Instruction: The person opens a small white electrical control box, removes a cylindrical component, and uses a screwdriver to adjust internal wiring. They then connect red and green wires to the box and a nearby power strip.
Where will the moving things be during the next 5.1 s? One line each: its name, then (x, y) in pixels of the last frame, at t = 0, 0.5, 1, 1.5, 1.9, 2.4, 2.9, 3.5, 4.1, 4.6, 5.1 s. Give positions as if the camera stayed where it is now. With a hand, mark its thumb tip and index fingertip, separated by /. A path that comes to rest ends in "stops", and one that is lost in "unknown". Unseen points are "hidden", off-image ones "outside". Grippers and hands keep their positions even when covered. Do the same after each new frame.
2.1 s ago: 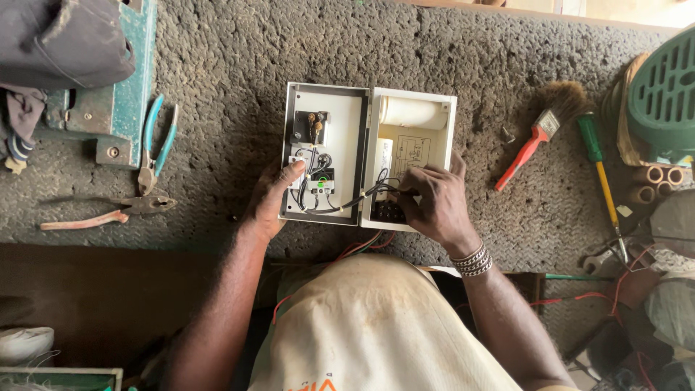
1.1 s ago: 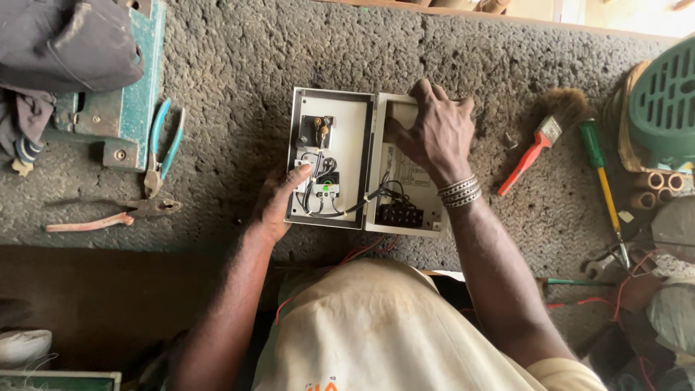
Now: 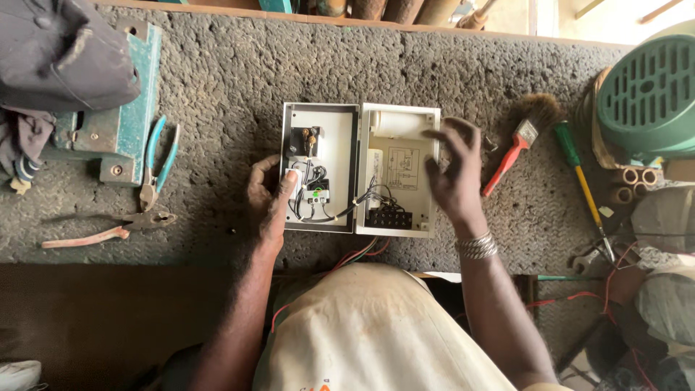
white cylindrical capacitor: (402, 125) (403, 122) (403, 122) (402, 123) (404, 120) (405, 129) (405, 139) (402, 132) (415, 147) (470, 235) (471, 227)
left hand: (293, 174)/(284, 161) (294, 175)/(286, 161) (294, 176)/(285, 161) (293, 175)/(285, 160) (292, 173)/(286, 157) (293, 175)/(286, 160) (291, 175)/(287, 160) (291, 176)/(286, 162) (294, 176)/(287, 163) (307, 181)/(291, 161) (456, 242)/(462, 208)
right hand: (429, 156)/(426, 127) (411, 172)/(396, 136) (409, 171)/(396, 141) (405, 177)/(389, 158) (404, 173)/(398, 121) (403, 157)/(408, 116) (398, 158)/(414, 119) (397, 152)/(395, 108) (390, 145)/(404, 106) (448, 241)/(463, 201) (444, 241)/(463, 206)

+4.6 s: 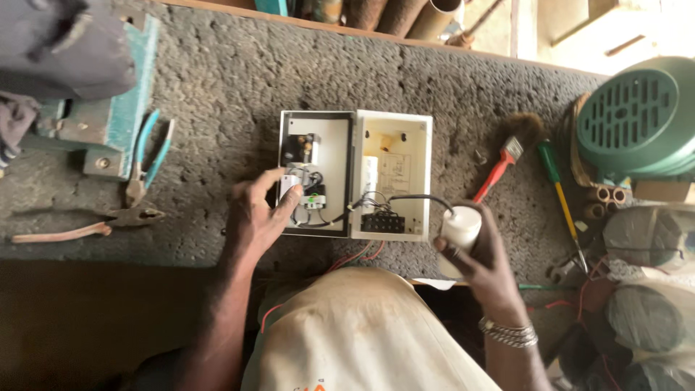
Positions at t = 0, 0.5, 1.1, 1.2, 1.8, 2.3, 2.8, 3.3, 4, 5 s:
white cylindrical capacitor: (458, 239) (457, 232) (448, 227) (444, 223) (446, 216) (440, 210) (442, 210) (442, 214) (451, 232) (446, 224)
left hand: (301, 184)/(284, 164) (446, 246)/(452, 213) (457, 243)/(448, 202) (452, 234)/(440, 198) (442, 203)/(434, 192) (441, 218)/(421, 196) (440, 227)/(429, 193) (436, 230)/(426, 199) (433, 240)/(429, 215) (440, 222)/(425, 201)
right hand: (438, 245)/(451, 207) (433, 245)/(450, 211) (421, 238)/(447, 208) (422, 235)/(445, 204) (424, 229)/(446, 196) (426, 224)/(447, 192) (428, 231)/(440, 189) (429, 234)/(440, 194) (442, 248)/(456, 211) (429, 233)/(459, 207)

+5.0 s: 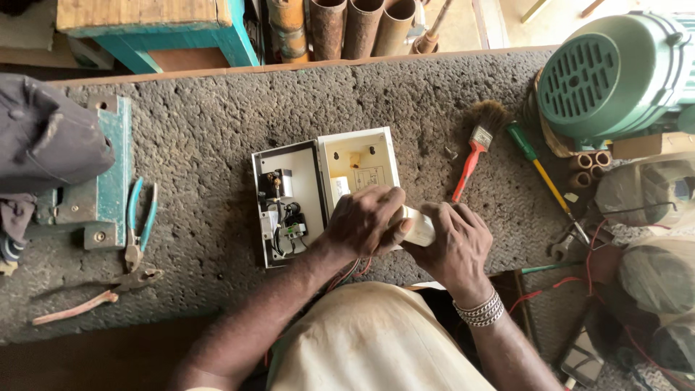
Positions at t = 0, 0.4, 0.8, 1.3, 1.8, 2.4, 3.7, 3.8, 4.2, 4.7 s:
white cylindrical capacitor: (416, 227) (408, 238) (411, 236) (406, 239) (411, 238) (399, 245) (377, 230) (376, 229) (395, 222) (391, 225)
left hand: (406, 226)/(395, 208) (397, 222)/(391, 216) (398, 220)/(390, 215) (392, 226)/(387, 218) (405, 227)/(395, 221) (398, 198)/(415, 204) (360, 205)/(379, 196) (360, 205)/(378, 196) (375, 213)/(384, 198) (396, 234)/(374, 188)
right hand: (404, 238)/(424, 209) (403, 259)/(405, 224) (406, 263)/(405, 229) (408, 270)/(391, 243) (406, 267)/(391, 238) (406, 270)/(399, 224) (369, 252)/(378, 202) (371, 248)/(381, 203) (389, 226)/(404, 180) (397, 230)/(404, 176)

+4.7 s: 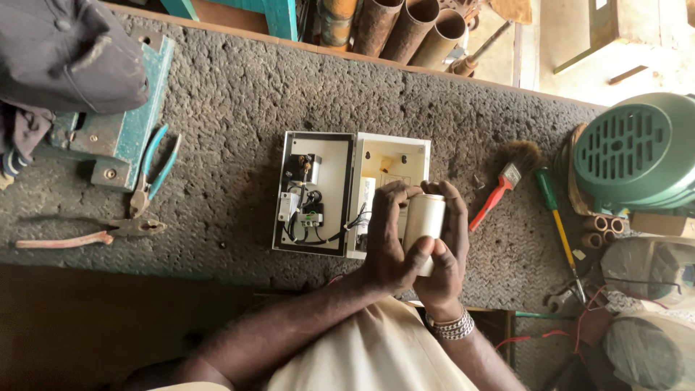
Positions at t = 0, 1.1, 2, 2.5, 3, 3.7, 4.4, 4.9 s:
white cylindrical capacitor: (424, 230) (430, 222) (379, 149) (387, 149) (388, 146) (392, 149) (391, 146) (387, 145)
left hand: (431, 240)/(413, 190) (388, 217)/(373, 174) (369, 168)/(357, 142) (360, 157)/(361, 147) (364, 164)/(362, 121) (372, 134)/(374, 130) (365, 140)/(370, 131) (368, 154)/(373, 132)
right hand: (432, 236)/(444, 185) (419, 242)/(428, 192) (383, 165)/(387, 133) (385, 160)/(389, 138) (384, 166)/(387, 141) (389, 166)/(395, 135) (382, 162)/(400, 138) (387, 165)/(393, 128)

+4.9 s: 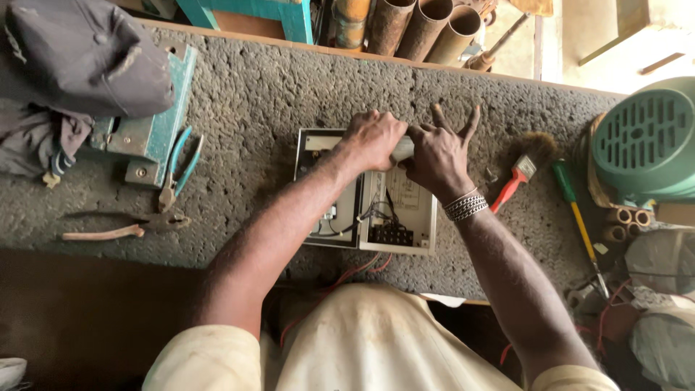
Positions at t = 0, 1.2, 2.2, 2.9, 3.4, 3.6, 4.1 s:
white electrical control box: (364, 190) (365, 190) (367, 189) (371, 190) (371, 189) (385, 187) (405, 192)
left hand: (382, 158)/(387, 136) (302, 208)/(292, 191) (301, 199)/(301, 182) (301, 204)/(305, 188) (305, 202)/(310, 188) (355, 232)/(332, 174) (400, 241)/(396, 193)
right hand: (401, 169)/(406, 132) (411, 201)/(387, 170) (430, 198)/(421, 177) (430, 195)/(421, 175) (428, 197)/(422, 178) (427, 197)/(429, 193) (433, 230)/(440, 212)

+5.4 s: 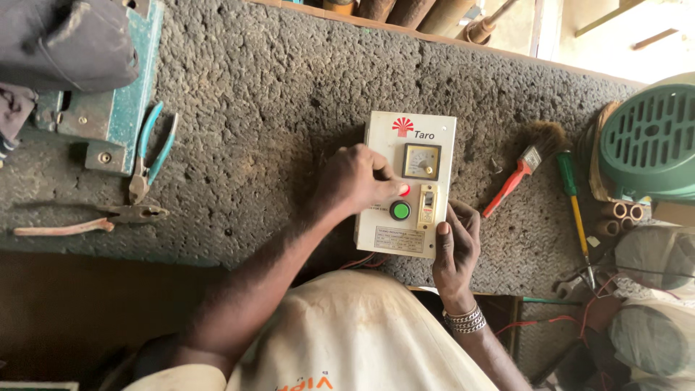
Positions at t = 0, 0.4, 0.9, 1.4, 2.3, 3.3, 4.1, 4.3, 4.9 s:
white electrical control box: (405, 184) (402, 185) (394, 177) (394, 184) (364, 178) (367, 180) (365, 179) (364, 178) (364, 158)
left hand: (403, 188)/(388, 183) (399, 217)/(380, 186) (403, 248)/(377, 181) (391, 236)/(366, 187) (280, 186)/(306, 182) (276, 186)/(313, 182) (271, 187)/(310, 180) (277, 186)/(308, 182) (282, 151)/(277, 154)
right hand: (439, 225)/(441, 202) (436, 234)/(437, 198) (408, 240)/(419, 195) (422, 240)/(423, 194) (414, 207)/(437, 178) (433, 202)/(437, 178) (433, 201)/(434, 180) (433, 198)/(434, 178) (428, 195)/(456, 162)

